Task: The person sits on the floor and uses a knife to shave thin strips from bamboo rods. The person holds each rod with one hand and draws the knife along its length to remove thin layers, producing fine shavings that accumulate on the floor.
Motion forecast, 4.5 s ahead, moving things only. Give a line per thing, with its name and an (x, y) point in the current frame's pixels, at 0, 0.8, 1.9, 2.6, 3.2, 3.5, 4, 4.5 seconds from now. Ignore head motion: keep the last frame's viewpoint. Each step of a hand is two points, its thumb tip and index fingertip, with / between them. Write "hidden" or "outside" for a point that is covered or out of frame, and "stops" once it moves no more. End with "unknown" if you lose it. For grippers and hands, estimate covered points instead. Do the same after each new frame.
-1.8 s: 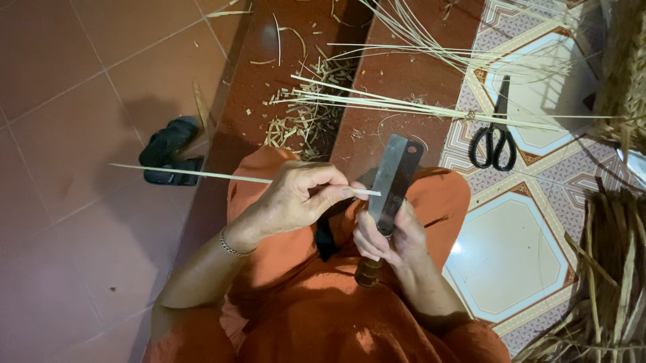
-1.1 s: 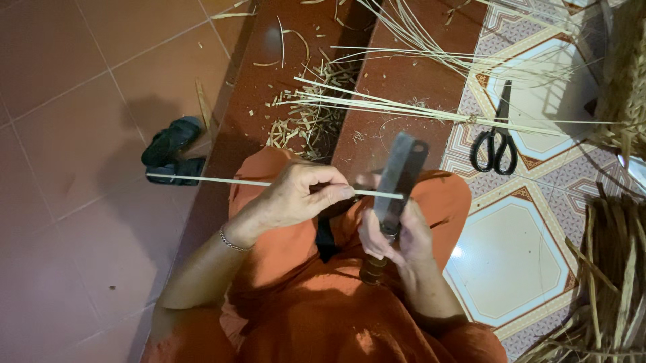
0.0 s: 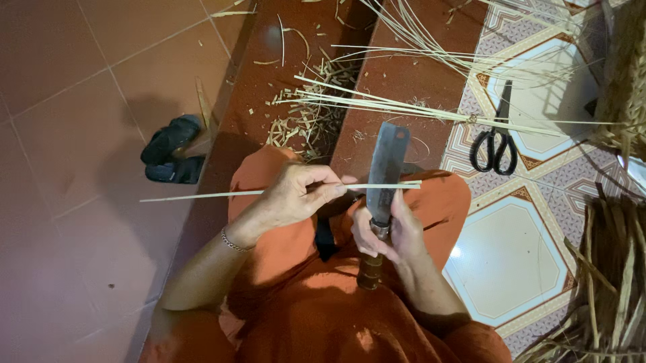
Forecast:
broad knife with wooden handle: (381, 205) (374, 205) hidden (463, 204) (467, 150) (455, 193) (348, 194) (392, 155)
long thin bamboo strip: (281, 192) (290, 187) (259, 250) (335, 220) (326, 176) (334, 178) (361, 184) (348, 139)
thin split bamboo strip: hidden hidden hidden (356, 286) (352, 254) (354, 256) (364, 256) (368, 240)
left hand: (343, 190)/(343, 189) (342, 194)/(343, 190) (298, 307)/(310, 302) (324, 221)/(321, 216) (308, 181)/(303, 179) (308, 177)/(302, 175) (323, 178)/(313, 175) (320, 146)/(312, 144)
right hand: (402, 186)/(350, 190) (394, 194)/(352, 181) (388, 349)/(358, 343) (492, 206)/(428, 194) (499, 142)/(451, 135) (455, 183)/(401, 158) (366, 189)/(342, 179) (412, 136)/(377, 135)

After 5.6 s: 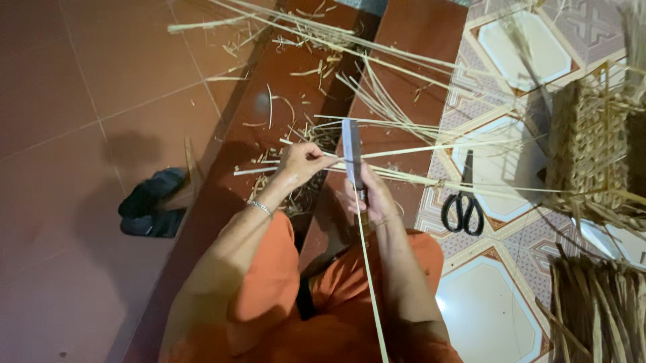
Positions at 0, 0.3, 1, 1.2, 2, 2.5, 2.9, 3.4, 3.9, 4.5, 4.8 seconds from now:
broad knife with wooden handle: (355, 173) (350, 171) (375, 174) (379, 173) (387, 171) (356, 186) (358, 182) (336, 199) (328, 209) (393, 189) (425, 196)
long thin bamboo strip: (378, 154) (383, 156) (385, 149) (392, 145) (408, 145) (417, 136) (411, 125) (407, 119) (392, 95) (355, 98) (381, 144)
thin split bamboo strip: (366, 262) (368, 256) (370, 243) (370, 241) (369, 229) (417, 136) (411, 130) (407, 119) (396, 96) (357, 101) (380, 145)
left hand: (334, 159)/(319, 163) (335, 160)/(321, 163) (330, 157)/(318, 158) (329, 157)/(317, 157) (323, 150)/(312, 150) (336, 153)/(328, 159) (342, 153)/(330, 133) (354, 147)/(350, 151) (348, 138)/(351, 143) (324, 127)/(326, 122) (351, 159)/(355, 157)
right hand: (364, 164)/(350, 168) (361, 164)/(350, 172) (383, 155)/(366, 159) (387, 152)/(374, 162) (399, 145)/(383, 153) (364, 161)/(347, 179) (361, 156)/(353, 182) (332, 178)/(327, 191) (320, 191)/(316, 198) (410, 174)/(393, 171) (457, 183)/(439, 176)

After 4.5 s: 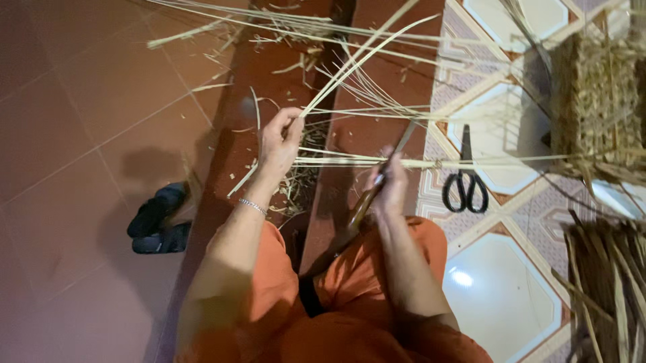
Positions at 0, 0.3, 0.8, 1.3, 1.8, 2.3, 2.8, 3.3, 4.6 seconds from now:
broad knife with wooden handle: (383, 173) (415, 177) (412, 162) (416, 164) (369, 187) (344, 191) (355, 185) (352, 180) (365, 166)
long thin bamboo strip: (331, 86) (366, 129) (378, 163) (381, 168) (387, 147) (378, 155) (359, 159) (330, 169) (276, 178)
thin split bamboo strip: (336, 88) (367, 130) (367, 160) (362, 161) hidden hidden hidden hidden hidden
left hand: (303, 119)/(305, 114) (338, 148)/(342, 145) (337, 160)/(340, 160) (338, 179)/(338, 169) (338, 170)/(336, 168) (321, 176)/(318, 174) (276, 194)/(273, 193) (226, 215)/(226, 215) (273, 184)/(274, 181)
right hand: (398, 157)/(382, 155) (446, 161)/(427, 156) (422, 149)/(415, 160) (429, 148)/(424, 153) (368, 169)/(365, 165) (343, 181)/(341, 176) (351, 172)/(351, 167) (350, 166)/(353, 160) (362, 151)/(367, 146)

